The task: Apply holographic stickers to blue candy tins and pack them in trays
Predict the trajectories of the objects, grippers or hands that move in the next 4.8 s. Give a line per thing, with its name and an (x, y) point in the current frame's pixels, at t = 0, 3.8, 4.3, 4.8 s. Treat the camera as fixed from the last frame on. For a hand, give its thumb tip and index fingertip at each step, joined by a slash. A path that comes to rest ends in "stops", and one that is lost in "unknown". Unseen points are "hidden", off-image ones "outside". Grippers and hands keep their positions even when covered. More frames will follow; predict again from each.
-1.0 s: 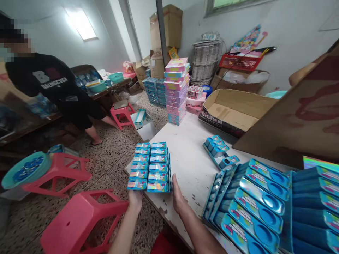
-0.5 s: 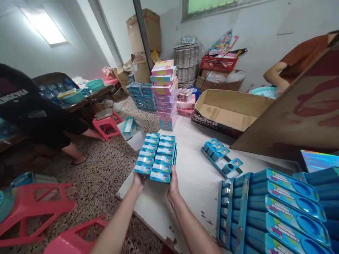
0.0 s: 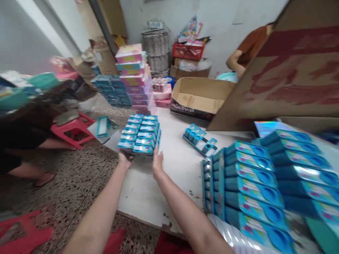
single-row stack of blue tin trays: (246, 190) hidden hidden (227, 188)

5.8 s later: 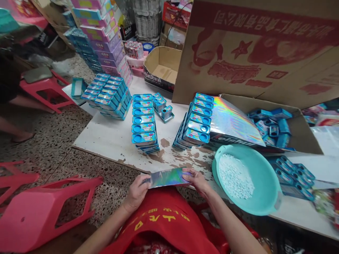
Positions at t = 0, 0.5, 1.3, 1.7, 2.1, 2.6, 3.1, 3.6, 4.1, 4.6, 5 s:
holographic sticker sheet: (167, 178) (171, 178) (175, 173) (175, 174) (173, 175) (174, 177) (173, 175) (174, 173) (176, 175) (176, 175) (175, 173)
left hand: (148, 187)/(152, 188) (175, 173)/(178, 169) (180, 164)/(181, 167) (172, 164)/(171, 166) (175, 164)/(173, 170) (168, 166)/(165, 172) (162, 163)/(162, 166) (162, 159)/(161, 165) (190, 167)/(190, 161) (195, 165)/(193, 169) (194, 162)/(194, 166)
right hand: (184, 175)/(182, 170) (184, 179)/(185, 167) (188, 165)/(187, 165) (190, 161)/(189, 165) (180, 165)/(179, 163) (179, 165)/(178, 166) (170, 163)/(171, 167) (195, 166)/(194, 165) (199, 163)/(198, 169) (205, 175)/(196, 164) (205, 176)/(202, 177)

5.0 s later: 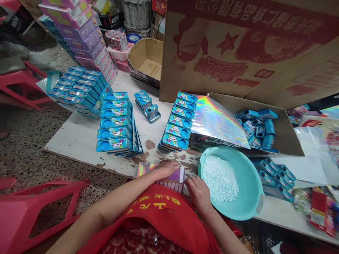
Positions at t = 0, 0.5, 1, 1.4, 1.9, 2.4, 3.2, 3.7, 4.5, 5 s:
small holographic sticker: (182, 174) (171, 176) (94, 157) (105, 147) stops
small holographic sticker: hidden hidden hidden hidden hidden hidden (178, 170) (170, 180) (109, 137) (106, 135)
left hand: (178, 166)/(178, 170) (166, 175)/(166, 180) (81, 155)/(87, 151) (99, 146)/(102, 144) (104, 173)/(102, 155) (167, 166)/(168, 162) (173, 165)/(173, 168) (167, 181)/(168, 185) (103, 137)/(107, 135) (105, 169)/(112, 166)
right hand: (187, 182)/(185, 183) (176, 174)/(176, 177) (106, 152)/(110, 152) (113, 143)/(121, 141) (119, 146)/(126, 139) (175, 169)/(177, 167) (179, 177)/(178, 175) (173, 178)/(176, 182) (115, 133)/(123, 127) (137, 166)/(136, 161)

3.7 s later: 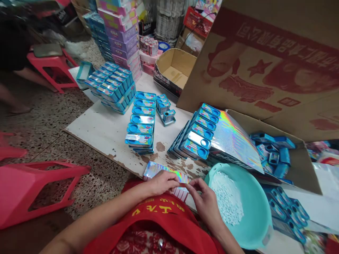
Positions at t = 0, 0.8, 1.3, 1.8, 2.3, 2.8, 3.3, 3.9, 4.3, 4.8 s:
holographic sticker sheet: (167, 179) (167, 179) (167, 179) (168, 180) (167, 178) (167, 178) (156, 183) (156, 183) (156, 183) (164, 179)
small holographic sticker: (182, 185) (135, 131) stops
small holographic sticker: hidden hidden hidden hidden hidden (181, 178) (165, 172) (136, 118) stops
left hand: (179, 185)/(179, 190) (130, 129)/(132, 129) (122, 159)/(127, 158) (177, 172)/(176, 173) (177, 170)/(175, 173) (178, 169)/(177, 171) (159, 171)/(164, 171) (131, 118)/(130, 116) unknown
right hand: (187, 183)/(188, 188) (142, 129)/(150, 125) (155, 163)/(155, 159) (185, 176)/(187, 169) (182, 182)/(181, 174) (184, 183)/(183, 187) (172, 170)/(174, 173) (143, 118)/(145, 119) (145, 117)/(152, 114) (173, 171)/(176, 171)

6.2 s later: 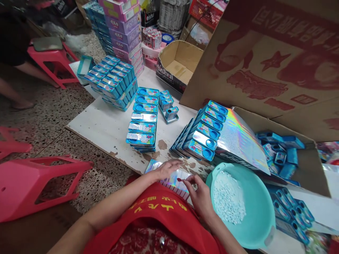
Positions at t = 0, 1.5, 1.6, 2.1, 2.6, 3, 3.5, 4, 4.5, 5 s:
holographic sticker sheet: (169, 179) (160, 178) (160, 178) (168, 180) (167, 178) (169, 178) (164, 182) (164, 182) (164, 182) (168, 179)
small holographic sticker: (181, 180) (139, 107) stops
small holographic sticker: hidden hidden hidden hidden hidden (175, 180) (159, 163) (139, 99) stops
left hand: (180, 168)/(183, 168) (123, 122)/(121, 121) (122, 141)/(121, 143) (172, 169)/(172, 169) (172, 167)/(172, 171) (174, 165)/(174, 168) (153, 163)/(156, 164) (133, 99)/(133, 95) (136, 109)/(128, 112) (158, 173)/(159, 169)
right hand: (184, 180)/(186, 183) (158, 127)/(161, 121) (161, 157)/(160, 152) (175, 172)/(176, 171) (178, 178)/(175, 169) (179, 178)/(178, 180) (166, 161)/(165, 162) (147, 99)/(146, 100) (153, 99)/(156, 97) (171, 173)/(175, 170)

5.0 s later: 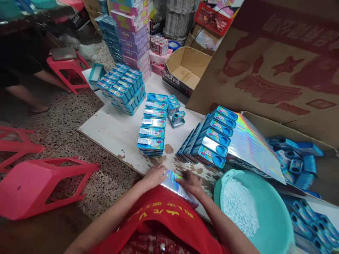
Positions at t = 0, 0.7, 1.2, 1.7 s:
left hand: (165, 177)/(166, 173) (175, 170)/(174, 174) (175, 170)/(174, 174) (178, 170)/(179, 172)
right hand: (178, 178)/(182, 175) (181, 182)/(178, 177) (180, 182)/(177, 174) (184, 179)/(184, 182)

